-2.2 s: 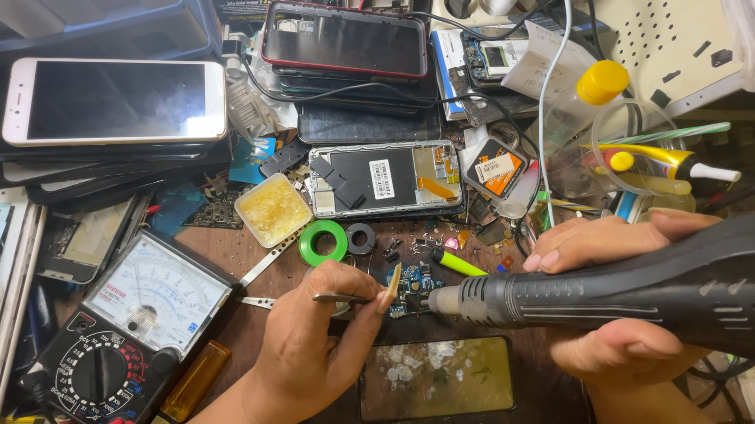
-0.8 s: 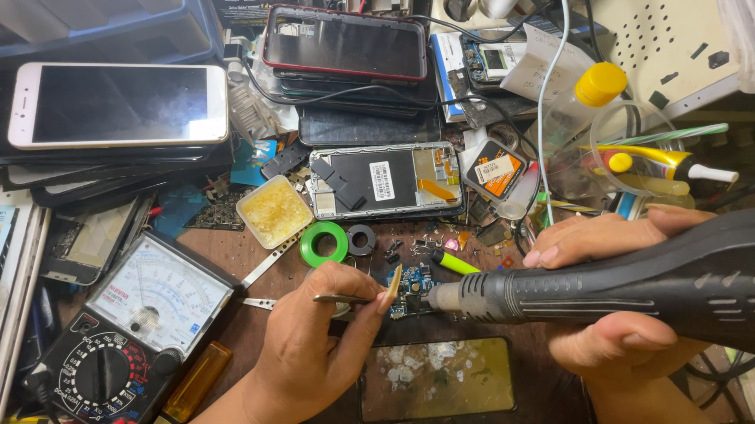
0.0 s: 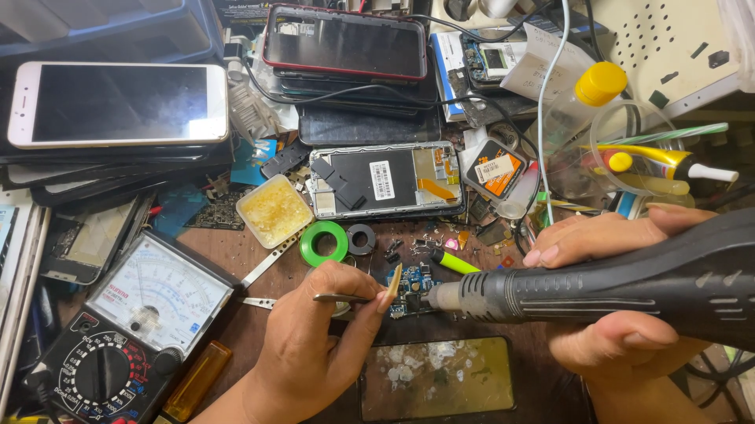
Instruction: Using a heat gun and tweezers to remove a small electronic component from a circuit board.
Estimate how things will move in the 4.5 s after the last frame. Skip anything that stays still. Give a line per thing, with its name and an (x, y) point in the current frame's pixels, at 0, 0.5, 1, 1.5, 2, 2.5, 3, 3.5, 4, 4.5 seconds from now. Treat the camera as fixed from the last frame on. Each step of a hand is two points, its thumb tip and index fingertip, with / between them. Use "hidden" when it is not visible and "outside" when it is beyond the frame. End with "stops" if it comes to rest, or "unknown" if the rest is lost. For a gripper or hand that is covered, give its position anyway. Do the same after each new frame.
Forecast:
right hand: (636, 327)/(576, 250) (635, 323)/(574, 252) (627, 318)/(557, 256) (628, 322)/(568, 253) (620, 344)/(558, 259) (626, 354)/(542, 273) (620, 356)/(536, 272) (628, 347)/(609, 241) (632, 345)/(606, 237) (633, 337)/(557, 264)

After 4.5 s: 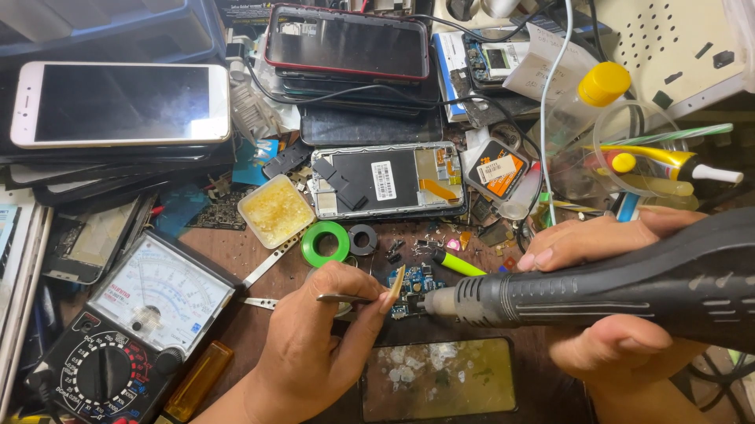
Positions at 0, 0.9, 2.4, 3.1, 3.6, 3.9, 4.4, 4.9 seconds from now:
right hand: (636, 339)/(559, 265) (636, 334)/(591, 241) (628, 336)/(545, 266) (631, 346)/(572, 259) (625, 339)/(544, 265) (624, 338)/(542, 270) (630, 339)/(559, 267) (626, 352)/(546, 269)

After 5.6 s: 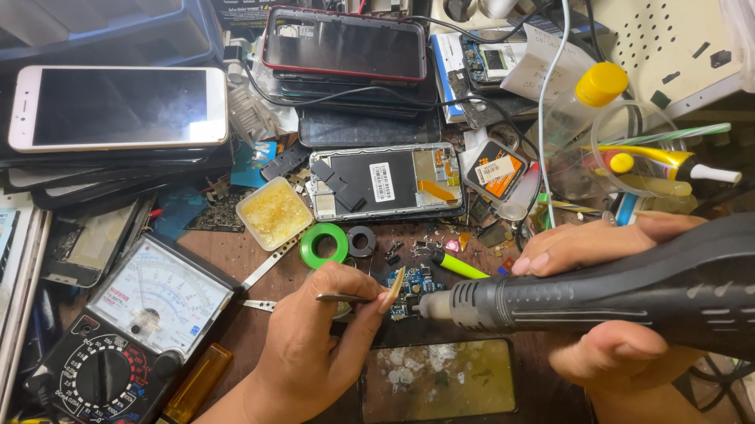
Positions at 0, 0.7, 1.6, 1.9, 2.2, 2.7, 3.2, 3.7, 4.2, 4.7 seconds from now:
right hand: (628, 345)/(543, 272) (616, 333)/(538, 272) (626, 329)/(557, 265) (625, 331)/(552, 266) (622, 334)/(557, 261) (616, 338)/(543, 264) (602, 345)/(530, 268) (616, 359)/(530, 270) (624, 345)/(563, 264) (636, 329)/(569, 258)

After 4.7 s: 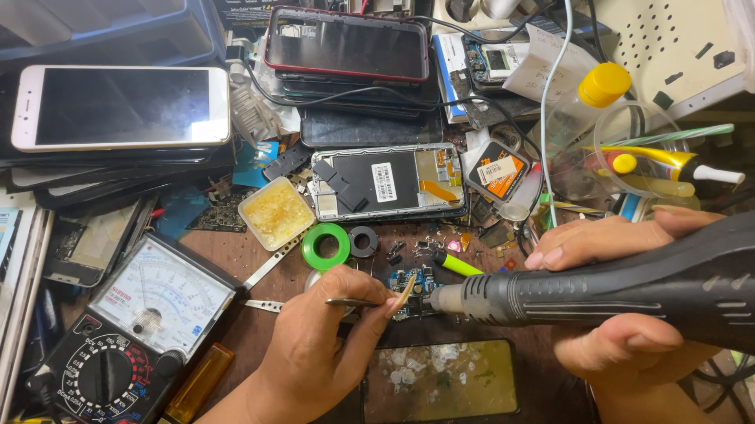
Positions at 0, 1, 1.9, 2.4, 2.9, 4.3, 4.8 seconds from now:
metal tweezers: (355, 303) (356, 300) (355, 301) (341, 295) (343, 295) (348, 297) (350, 296)
right hand: (640, 330)/(572, 259) (636, 331)/(567, 258) (633, 339)/(578, 255) (629, 339)/(599, 251) (632, 332)/(562, 263) stops

